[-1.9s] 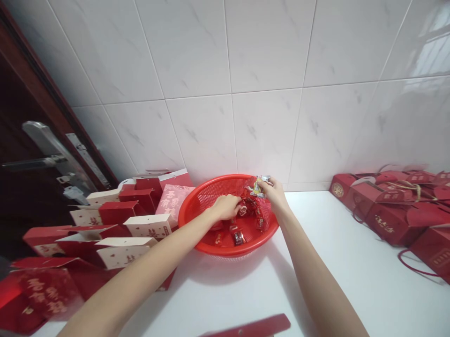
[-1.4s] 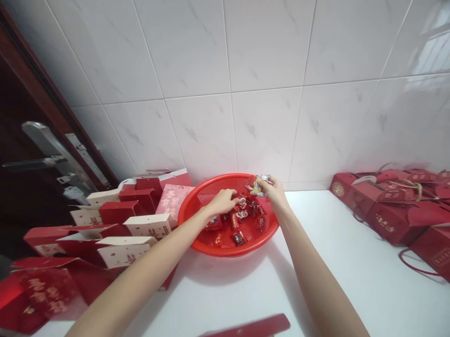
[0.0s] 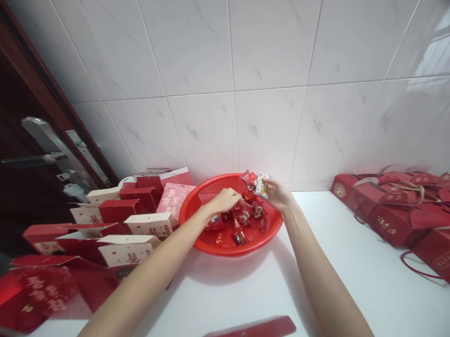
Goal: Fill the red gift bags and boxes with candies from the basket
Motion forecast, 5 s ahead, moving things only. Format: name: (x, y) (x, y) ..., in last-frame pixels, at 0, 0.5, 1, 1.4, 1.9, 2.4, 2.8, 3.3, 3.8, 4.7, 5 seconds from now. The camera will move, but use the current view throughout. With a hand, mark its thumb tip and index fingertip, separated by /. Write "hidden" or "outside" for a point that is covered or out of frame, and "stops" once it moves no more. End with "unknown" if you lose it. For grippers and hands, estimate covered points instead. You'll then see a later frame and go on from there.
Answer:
bunch of silver and red snack packets: (259, 184) (257, 189) (260, 181) (260, 181) (261, 181) (261, 180) (261, 180) (261, 181) (261, 180) (259, 237) hidden
left hand: (238, 197)/(239, 207) (247, 186)/(246, 182) (239, 198)/(247, 196) (241, 211)/(250, 206) (238, 202)/(244, 197) (241, 199)/(245, 192) (241, 195)/(249, 188) (247, 193)/(245, 182) (247, 182)/(244, 177) (217, 254)/(213, 226) outside
right hand: (261, 179)/(260, 177) (254, 183)/(252, 181) (264, 174)/(263, 174) (263, 174)/(263, 174) (263, 174)/(264, 174) (265, 175)/(264, 174) (266, 175)/(264, 173) (264, 173)/(265, 173) (265, 173)/(264, 172) (271, 233)/(253, 205) unknown

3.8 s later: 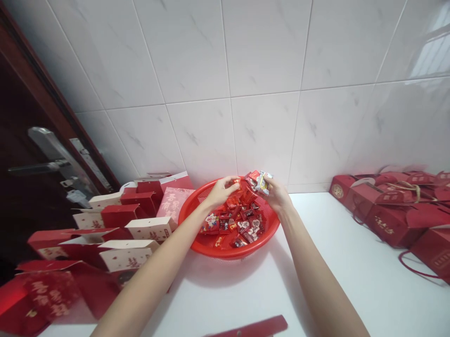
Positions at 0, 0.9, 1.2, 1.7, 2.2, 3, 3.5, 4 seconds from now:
red gift bag with window: (253, 330) (253, 330) (253, 330) (253, 330) outside outside outside (250, 327)
bunch of silver and red snack packets: (259, 183) (248, 238) hidden hidden hidden hidden hidden outside
left hand: (244, 185)/(242, 180) (211, 255)/(208, 229) outside outside outside outside outside outside
right hand: (262, 176)/(261, 175) (256, 234)/(243, 209) unknown

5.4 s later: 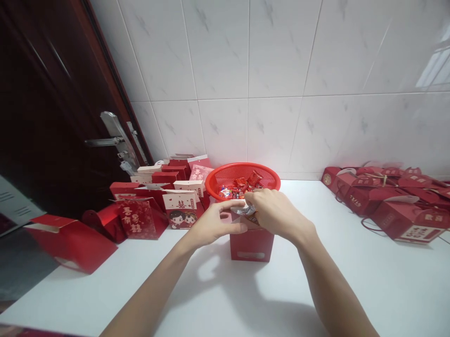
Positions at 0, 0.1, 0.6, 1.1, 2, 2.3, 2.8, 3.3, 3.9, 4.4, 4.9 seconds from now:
red gift bag with window: (251, 241) (251, 241) (251, 244) (251, 244) (252, 236) (253, 235) (259, 239) (261, 242) (260, 240) (261, 243) (262, 249)
bunch of silver and red snack packets: (245, 210) (245, 211) (243, 217) hidden hidden hidden hidden (260, 234) (259, 239) stops
red candy packet with white label: hidden hidden hidden hidden hidden hidden hidden (256, 194) (256, 194) (250, 196) (244, 183)
left hand: (248, 228)/(250, 204) (248, 228)/(251, 205) (248, 236)/(249, 202) (248, 236)/(251, 203) (246, 214)/(249, 208) (247, 219)/(243, 194) (256, 251)/(260, 226) (246, 247)/(255, 229) (235, 226)/(251, 235) (238, 226)/(252, 235) (244, 227)/(255, 237)
right hand: (251, 216)/(255, 215) (251, 216)/(254, 216) (255, 218)/(252, 221) (251, 224)/(250, 231) (273, 193)/(267, 192) (277, 190)/(273, 190) (261, 183)/(258, 184) (252, 185)/(249, 185) (253, 203)/(249, 199) (253, 204)/(252, 201) (245, 184)/(245, 183)

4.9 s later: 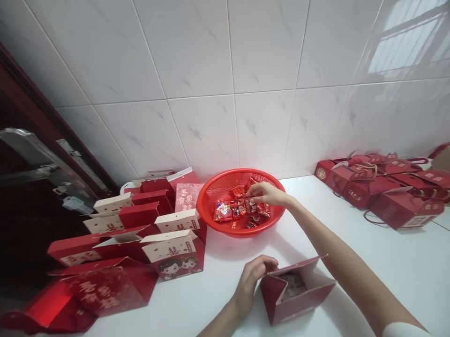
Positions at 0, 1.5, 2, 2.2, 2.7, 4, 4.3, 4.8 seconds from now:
red candy packet with white label: (252, 205) (264, 208) (265, 210) (264, 207) (264, 215) (265, 212) stops
left hand: (264, 263)/(277, 268) (257, 210)/(261, 219) (264, 213)/(264, 224) (262, 211)/(264, 219) (257, 211)/(253, 204) (260, 222)/(255, 204) (261, 224)/(258, 206) (260, 222)/(254, 200)
right hand: (250, 202)/(248, 199) (270, 212)/(263, 199) (268, 203)/(266, 202) (266, 210)/(266, 210) (265, 217)/(261, 214) (270, 225)/(260, 202) (270, 223)/(262, 208) (269, 222)/(261, 203)

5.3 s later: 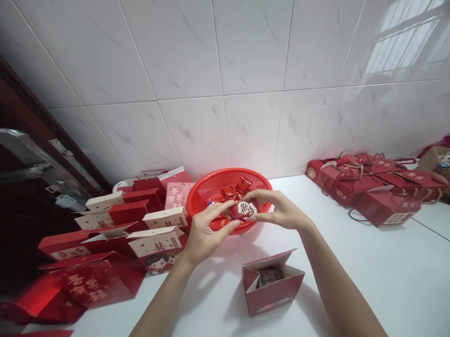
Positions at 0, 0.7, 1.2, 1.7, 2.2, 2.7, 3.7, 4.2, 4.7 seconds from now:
red gift bag with window: (272, 286) (272, 286) (272, 286) (273, 285) (274, 281) (279, 297) (254, 255) (251, 252) (252, 257)
bunch of silver and red snack packets: (269, 276) (269, 276) (269, 276) (269, 276) (271, 280) (271, 287) (259, 272) (255, 270) (255, 271)
left hand: (238, 220)/(236, 202) (235, 216)/(235, 201) (229, 210)/(231, 200) (252, 257)/(255, 253) (271, 297)/(282, 263) (273, 331)/(281, 268) (240, 222)/(248, 212) (232, 226)/(238, 213) (231, 229)/(238, 226)
right hand: (248, 219)/(243, 203) (249, 210)/(243, 202) (250, 208)/(244, 198) (280, 257)/(257, 228) (279, 262)/(260, 239) (286, 271)/(258, 242) (262, 222)/(257, 217) (261, 220)/(255, 215) (252, 217)/(256, 220)

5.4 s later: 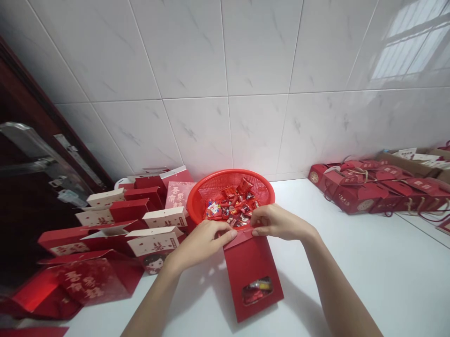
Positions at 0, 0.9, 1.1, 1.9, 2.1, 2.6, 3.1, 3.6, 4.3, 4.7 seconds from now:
red gift bag with window: (252, 271) (244, 248) (244, 248) (245, 261) (246, 265) (247, 279) (249, 273) (247, 266) (249, 245) (251, 253)
bunch of silver and red snack packets: (257, 290) hidden hidden (247, 280) (248, 286) (249, 303) (251, 297) (251, 287) (250, 264) (252, 274)
left hand: (237, 230)/(231, 244) (237, 228)/(237, 241) (237, 230)/(234, 243) (236, 221)/(236, 229) (237, 224)/(237, 232) (237, 225)/(237, 236) (236, 224)/(236, 235) (236, 221)/(236, 231) (227, 204)/(231, 200) (225, 202)/(230, 201)
right hand: (253, 233)/(255, 232) (252, 232)/(256, 234) (252, 232)/(259, 233) (248, 224)/(252, 230) (249, 227)/(253, 233) (253, 229)/(254, 235) (254, 221)/(249, 223) (249, 219)/(245, 219) (252, 202)/(256, 212) (250, 208)/(253, 216)

